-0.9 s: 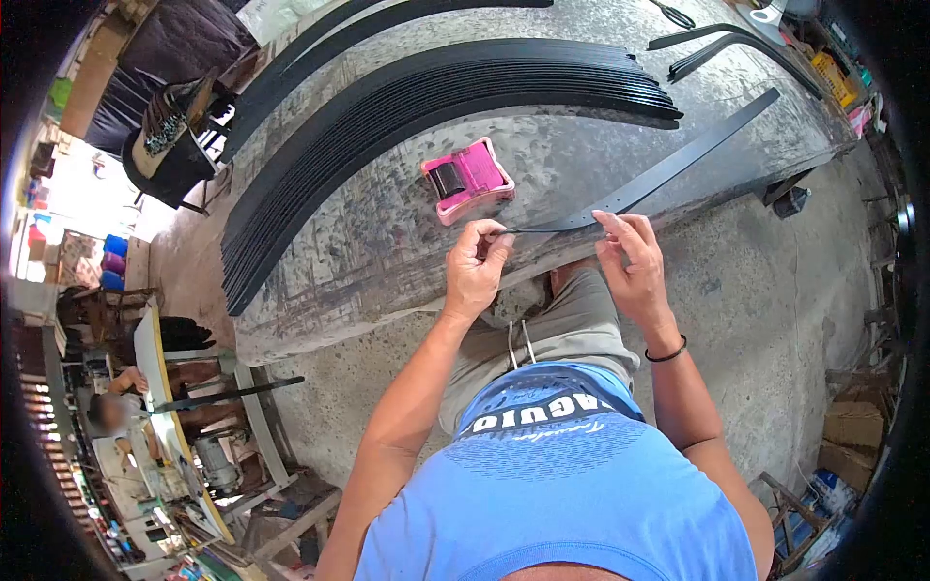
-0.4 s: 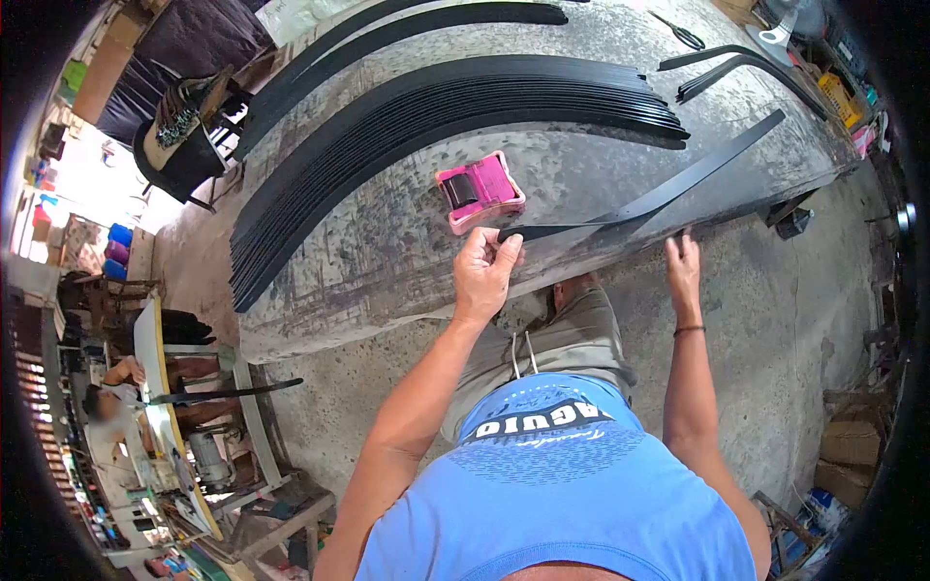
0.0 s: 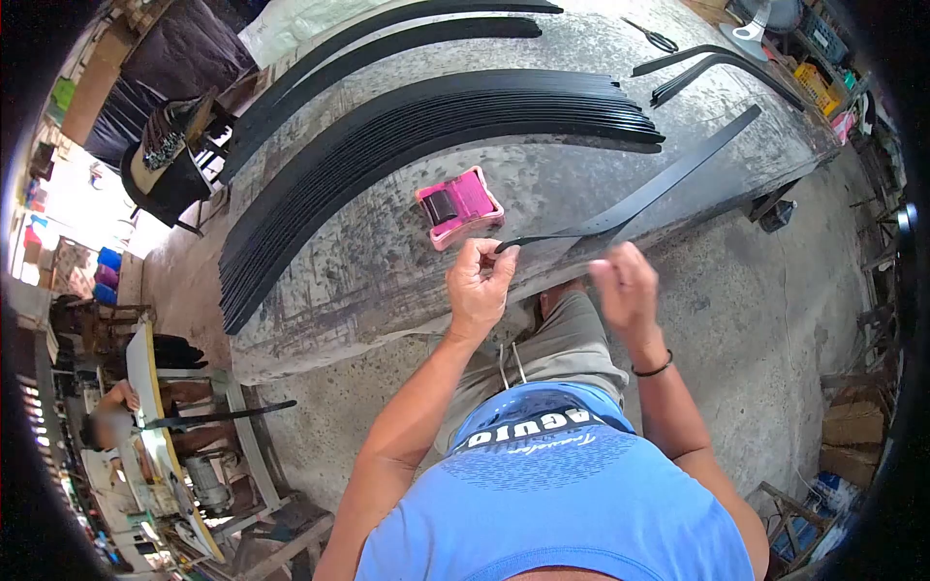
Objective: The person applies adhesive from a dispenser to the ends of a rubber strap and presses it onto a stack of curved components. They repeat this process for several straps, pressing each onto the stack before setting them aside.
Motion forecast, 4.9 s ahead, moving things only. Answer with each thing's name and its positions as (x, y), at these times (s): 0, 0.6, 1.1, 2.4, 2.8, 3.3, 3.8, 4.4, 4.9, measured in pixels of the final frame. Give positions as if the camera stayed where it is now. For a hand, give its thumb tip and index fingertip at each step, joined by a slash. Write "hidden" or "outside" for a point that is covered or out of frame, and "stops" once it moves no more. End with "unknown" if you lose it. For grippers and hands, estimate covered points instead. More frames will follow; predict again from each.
long black rubber strap: (642, 196) (642, 196) (644, 196) (643, 201) (648, 199) (711, 239) (772, 202) (678, 204) (646, 214)
left hand: (510, 250)/(500, 251) (511, 254)/(502, 252) (508, 255)/(498, 249) (508, 255)/(498, 248) (511, 245)/(500, 250) (504, 216)/(493, 196) (554, 331)/(536, 281) (486, 320)/(474, 285) (489, 290)/(469, 260)
right hand: (596, 263)/(606, 270) (531, 293)/(537, 232) (632, 263)/(634, 276) (633, 258)/(632, 272) (598, 256)/(607, 258) (619, 225)/(624, 203) unknown

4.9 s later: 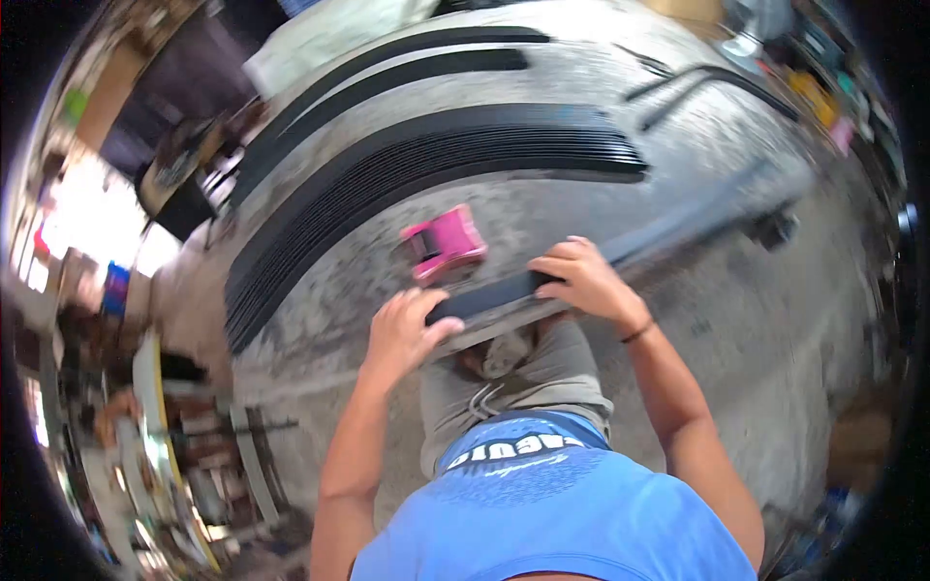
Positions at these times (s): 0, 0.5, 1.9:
long black rubber strap: (618, 248) (508, 263) (580, 249)
left hand: (462, 326)/(444, 297) (389, 294)/(376, 268) (390, 247)/(377, 235)
right hand: (544, 299)/(532, 267) (527, 273)/(521, 239) (516, 240)/(501, 218)

